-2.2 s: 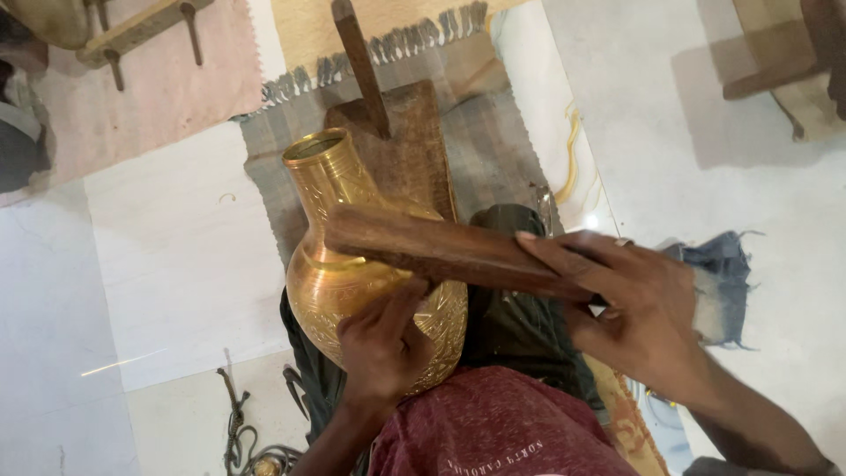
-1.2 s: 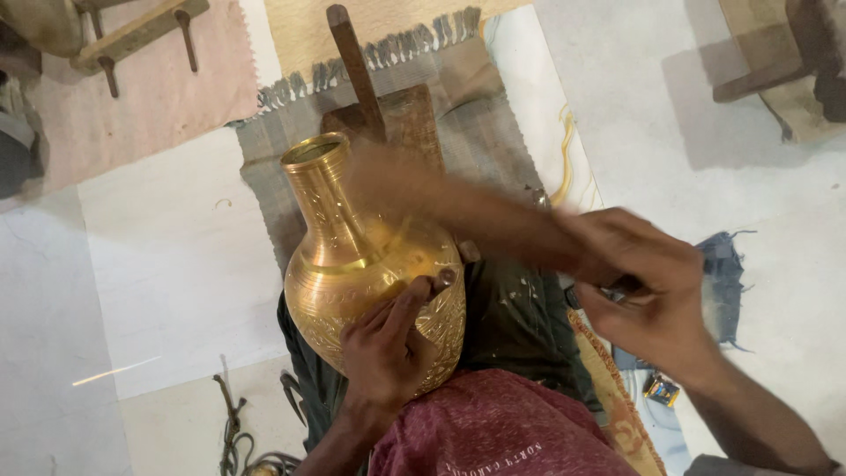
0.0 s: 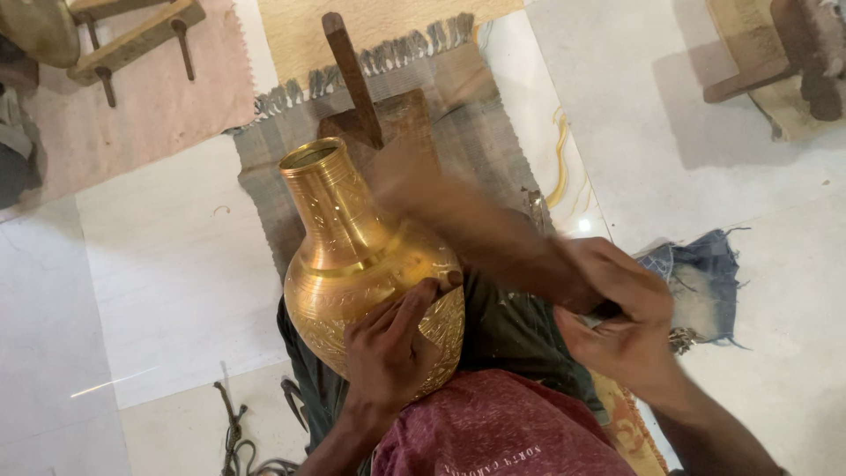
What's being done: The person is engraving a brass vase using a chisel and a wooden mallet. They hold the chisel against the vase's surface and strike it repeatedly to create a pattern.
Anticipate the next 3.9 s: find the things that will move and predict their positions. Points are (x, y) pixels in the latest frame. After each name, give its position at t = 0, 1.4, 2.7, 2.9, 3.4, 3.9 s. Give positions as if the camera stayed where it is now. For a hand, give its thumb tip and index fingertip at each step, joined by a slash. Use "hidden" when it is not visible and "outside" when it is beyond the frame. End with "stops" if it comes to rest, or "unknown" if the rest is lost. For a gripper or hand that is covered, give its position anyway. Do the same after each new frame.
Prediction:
wooden mallet stick: (496, 241) (489, 270) (580, 177) (447, 250) (482, 209) (496, 225)
small metal chisel: (446, 286) (439, 292) (429, 297) (429, 295) (436, 293) (359, 289)
left hand: (409, 324)/(430, 283) (418, 297)/(439, 290) (397, 319)/(414, 288) (398, 324)/(412, 291) (403, 326)/(419, 288) (385, 300)/(354, 271)
right hand: (561, 299)/(562, 245) (573, 303)/(551, 260) (518, 301)/(532, 301) (558, 303)/(546, 273) (544, 302)/(542, 277) (487, 312)/(496, 294)

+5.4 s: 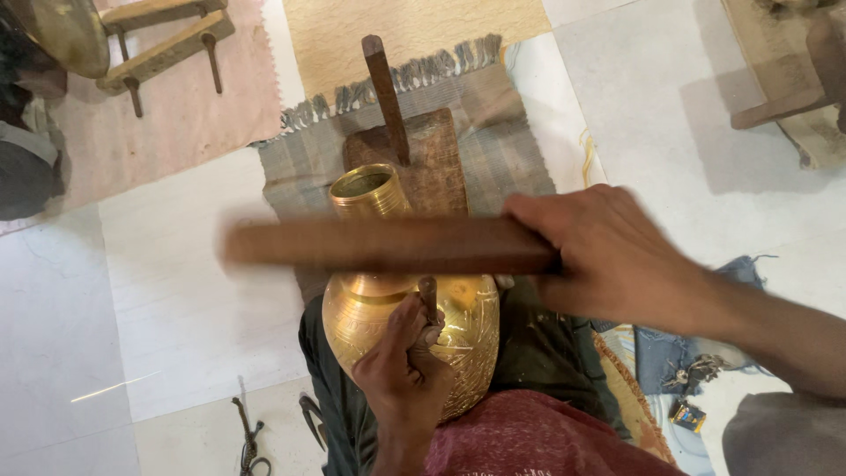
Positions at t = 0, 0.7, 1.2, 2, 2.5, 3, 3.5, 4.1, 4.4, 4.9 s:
wooden mallet stick: (397, 246) (415, 254) (445, 281) (441, 245) (433, 260) (464, 248) (473, 225) (530, 213) (525, 264) (534, 258)
small metal chisel: (428, 301) (444, 311) (434, 327) (450, 310) (441, 309) (461, 314) (458, 313) (416, 297) (450, 308) (455, 305)
left hand: (414, 341)/(410, 291) (418, 343)/(434, 303) (421, 331)/(418, 293) (419, 346)/(433, 298) (418, 338)/(427, 303) (428, 350)/(446, 309) (427, 350)/(447, 306) (430, 329)/(417, 289) (413, 332)/(442, 294) (420, 333)/(446, 290)
right hand: (535, 271)/(517, 244) (546, 296)/(525, 255) (590, 277)/(563, 263) (547, 303)/(544, 281) (561, 285)/(539, 254) (565, 300)/(557, 278) (573, 296)/(565, 271) (519, 305)/(530, 296) (512, 323)/(521, 298) (597, 299)/(595, 282)

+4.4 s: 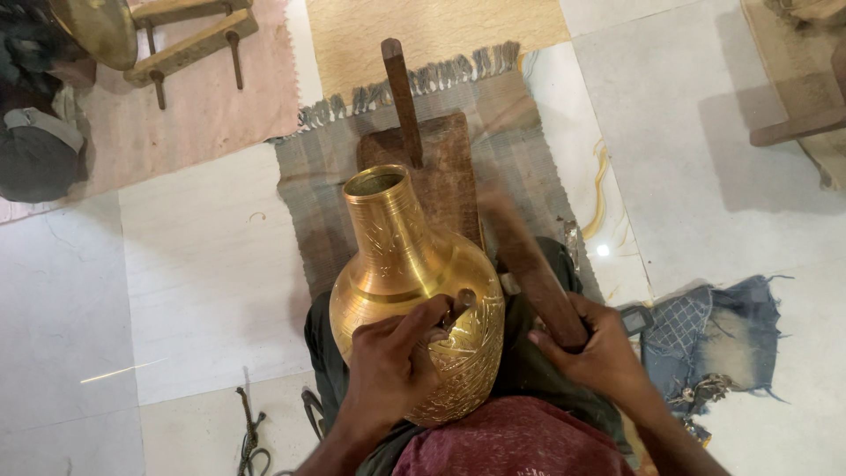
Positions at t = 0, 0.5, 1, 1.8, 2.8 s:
engraved brass vase: (412, 296) (414, 296) (414, 295) (437, 297) (448, 299)
wooden mallet stick: (533, 271) (542, 266) (555, 231) (601, 330) (457, 208)
small metal chisel: (455, 311) (459, 308) (465, 305) (333, 301) (404, 286)
left hand: (417, 333)/(447, 297) (423, 334)/(452, 293) (437, 351)/(456, 292) (359, 317)/(338, 287) (412, 300)/(391, 263)
right hand: (516, 330)/(527, 306) (604, 311)/(603, 293) (577, 307)/(577, 291) (557, 344)/(565, 339) (544, 272)/(520, 223)

